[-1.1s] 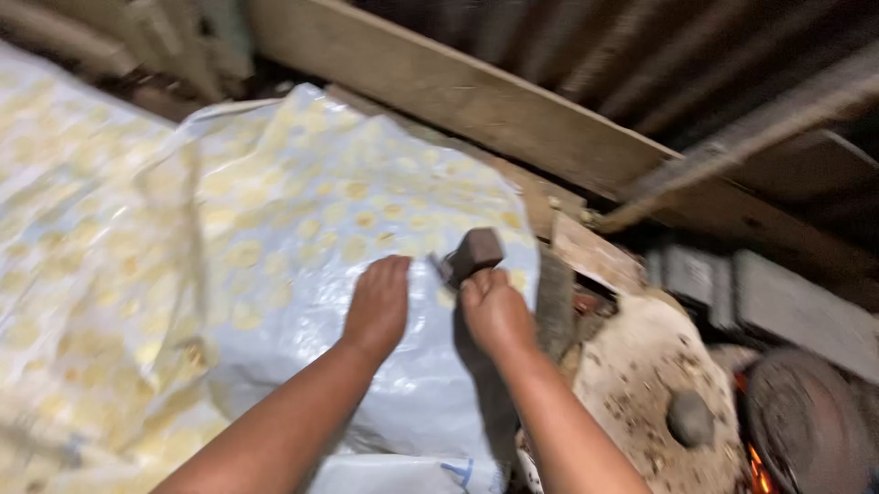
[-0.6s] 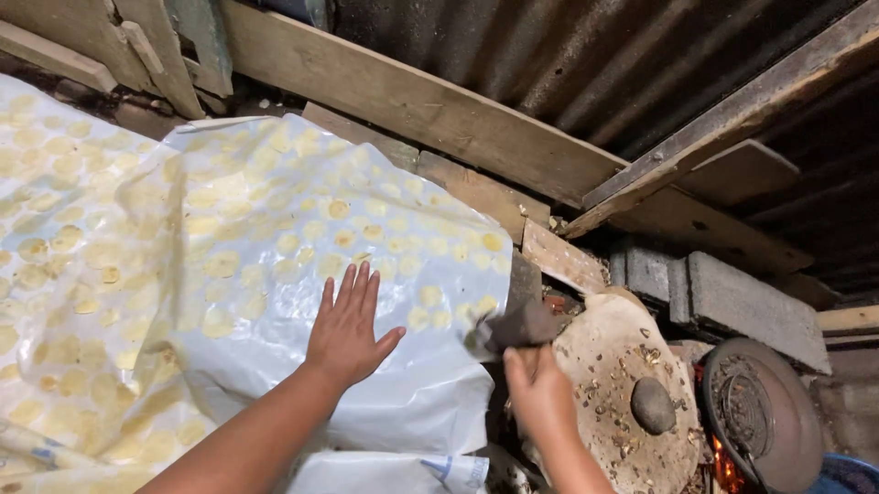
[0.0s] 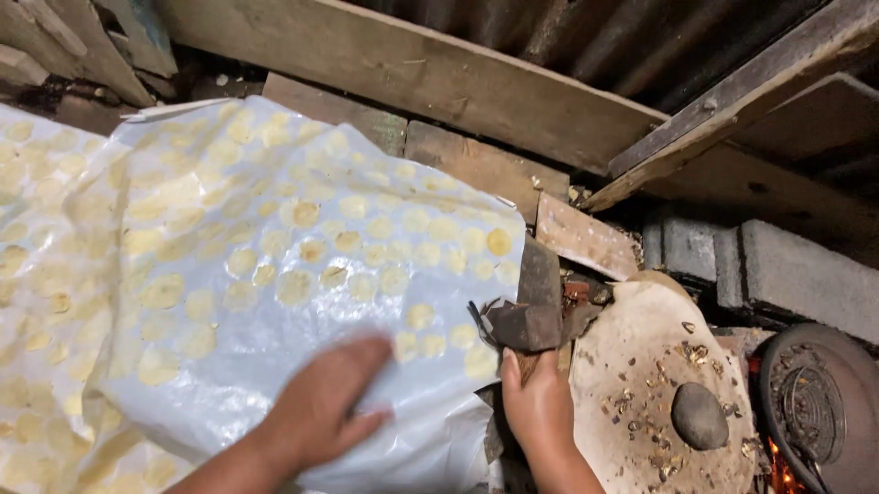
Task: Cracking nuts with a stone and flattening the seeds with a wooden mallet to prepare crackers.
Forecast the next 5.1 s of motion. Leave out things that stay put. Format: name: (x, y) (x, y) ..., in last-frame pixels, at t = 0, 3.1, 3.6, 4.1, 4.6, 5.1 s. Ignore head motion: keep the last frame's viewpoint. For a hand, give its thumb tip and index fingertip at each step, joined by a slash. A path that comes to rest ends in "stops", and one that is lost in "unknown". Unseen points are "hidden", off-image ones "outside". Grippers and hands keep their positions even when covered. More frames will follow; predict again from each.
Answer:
square-headed mallet with wooden handle: (526, 331) (515, 349) stops
round grey stone: (699, 416) (699, 416) (699, 416) (699, 416) (689, 426) (718, 489)
handful of roasted nuts: hidden (806, 431) (830, 428) (851, 453) (645, 449) hidden
small orange nut: hidden (808, 430) (818, 433) (829, 437) hidden hidden
right hand: (508, 360)/(535, 359) (815, 486)/(809, 482) (791, 413)/(799, 420) (841, 432)/(832, 428) (678, 449)/(698, 414) outside/(724, 464)

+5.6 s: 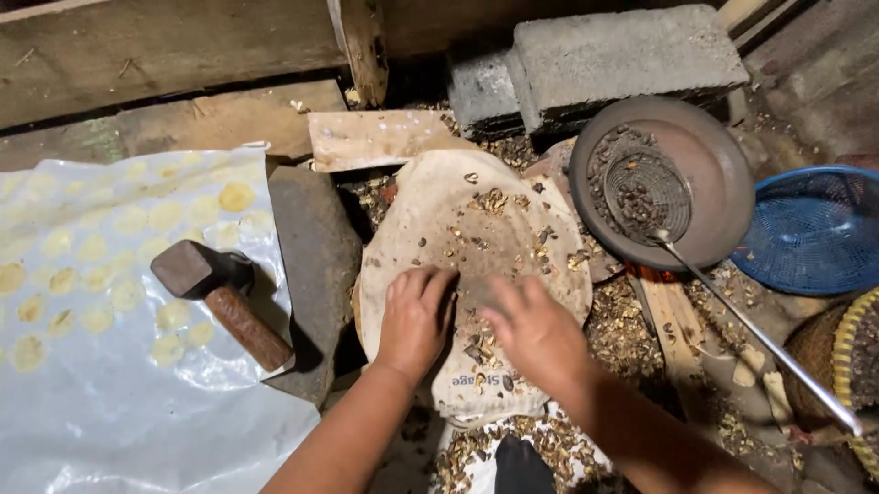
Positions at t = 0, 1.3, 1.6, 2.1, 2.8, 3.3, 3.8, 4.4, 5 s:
round grey stone: (497, 299) (479, 273) (483, 295) (470, 278) (451, 284) (453, 286) (451, 283) (447, 291) (448, 307)
left hand: (453, 294)/(452, 274) (452, 295)/(440, 276) (434, 305)/(427, 281) (438, 302)/(429, 288) (425, 301)/(424, 282) (438, 296)/(429, 284) (424, 303)/(417, 292) (419, 309)/(418, 287) (424, 297)/(417, 289)
right hand: (488, 310)/(494, 271) (482, 277)/(487, 245) (484, 301)/(482, 263) (466, 284)/(478, 248) (459, 294)/(461, 254) (460, 300)/(461, 261) (454, 294)/(461, 257) (454, 301)/(458, 264) (457, 318)/(454, 283)

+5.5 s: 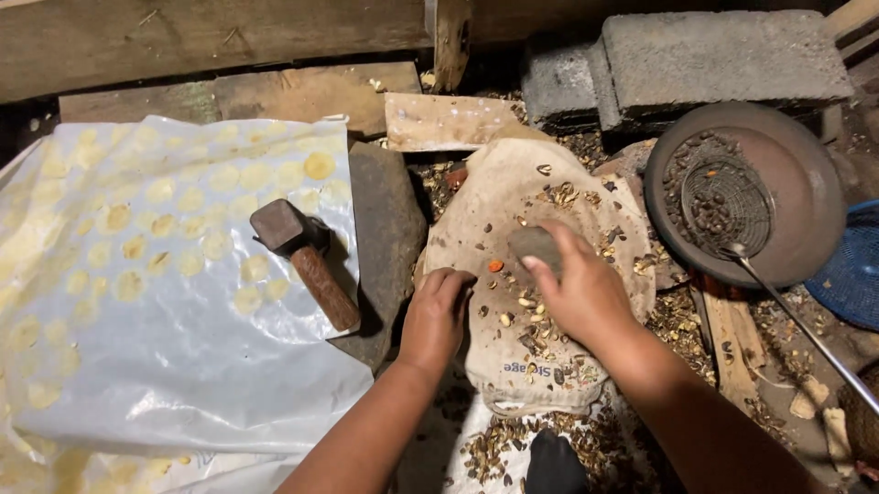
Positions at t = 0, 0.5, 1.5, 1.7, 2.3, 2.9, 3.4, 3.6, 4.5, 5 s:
round grey stone: (534, 248) (555, 268) (523, 283) (546, 273) (542, 261) (510, 241) (518, 229) (526, 249) (541, 239) (572, 263)
left hand: (466, 293)/(472, 278) (494, 285)/(488, 256) (490, 282)/(490, 276) (516, 270)/(507, 260) (503, 298)/(474, 252) (505, 293)/(482, 243) (506, 295)/(489, 251) (505, 295)/(492, 255) (484, 283)/(477, 246) (484, 387)/(482, 376)
right hand: (528, 264)/(540, 225) (553, 281)/(563, 247) (518, 293)/(528, 260) (549, 283)/(560, 248) (538, 276)/(548, 246) (512, 255)/(511, 220) (513, 247)/(531, 225) (515, 257)/(537, 237) (544, 260)/(538, 225) (646, 366)/(643, 334)

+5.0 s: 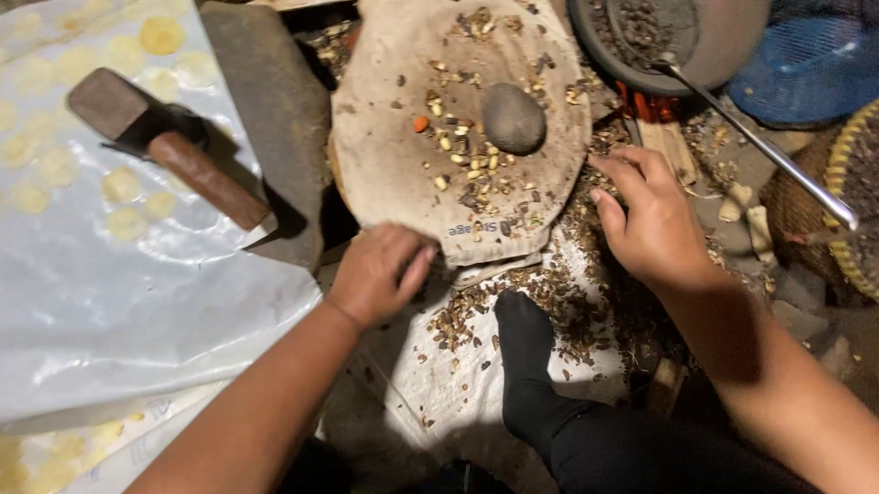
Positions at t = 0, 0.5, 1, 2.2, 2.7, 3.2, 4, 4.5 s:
handful of pale shelled seeds: (460, 151) (460, 151) (460, 151) (460, 151) (460, 151) (460, 151) (446, 136) (405, 192)
left hand: (431, 259)/(428, 250) (463, 461)/(494, 442) (445, 405)/(478, 390) (438, 218)/(429, 195) (442, 146)/(451, 133) (391, 168)/(394, 168) (421, 169)/(411, 169) (380, 163)/(417, 167)
right hand: (592, 199)/(586, 166) (621, 225)/(609, 214) (635, 249)/(623, 237) (486, 163)/(487, 163) (467, 160)/(475, 153) (423, 107)/(428, 96) (449, 147)/(444, 143) (444, 139)/(415, 137)

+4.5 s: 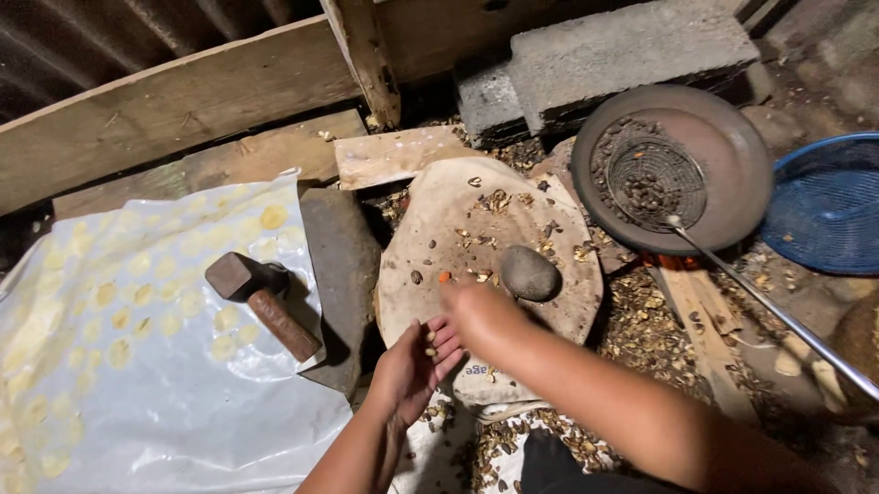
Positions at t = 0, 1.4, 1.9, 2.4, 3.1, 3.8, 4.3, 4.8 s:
square-headed mallet with wooden handle: (258, 298) (278, 230) (281, 252) (248, 228) (249, 265) (228, 248) (220, 247) (203, 266)
handful of pale shelled seeds: (430, 344) (222, 281) hidden hidden (162, 310) hidden hidden hidden
left hand: (413, 319)/(443, 322) (232, 280)/(235, 276) (189, 310)/(189, 302) (237, 295)/(221, 277) (177, 312)/(165, 307) (171, 324)/(165, 319) (160, 345)/(160, 333) (168, 318)/(156, 306)
right hand: (457, 309)/(437, 304) (252, 261)/(285, 259) (247, 273)/(285, 267) (209, 268)/(252, 262) (215, 292)/(257, 276) (202, 273)/(241, 262) (198, 285)/(230, 276) (166, 313)/(194, 305)

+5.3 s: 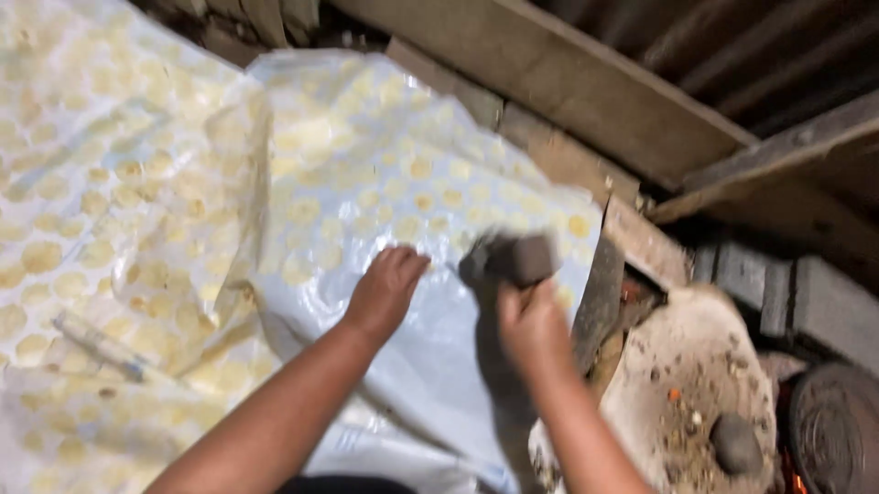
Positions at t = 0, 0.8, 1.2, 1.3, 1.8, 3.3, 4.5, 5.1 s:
square-headed mallet with wooden handle: (515, 263) (612, 236) (496, 272) (513, 249) (532, 232) (504, 239) (559, 332) (575, 337)
plastic sheet with flattened yellow crackers: (419, 254) (419, 254) (419, 254) (419, 254) (419, 254) (416, 259) (434, 284) (538, 266)
left hand: (426, 272)/(426, 264) (461, 264)/(457, 257) (424, 283)/(429, 275) (421, 277)/(428, 267) (441, 273)/(446, 239) (410, 258)/(394, 218) (433, 236)/(420, 191) (464, 341)/(505, 318)
right hand: (502, 291)/(521, 297) (565, 273)/(572, 265) (493, 303)/(515, 300) (505, 283)/(527, 290) (521, 272)/(537, 287) (487, 278)/(509, 284) (544, 361)/(569, 360) outside

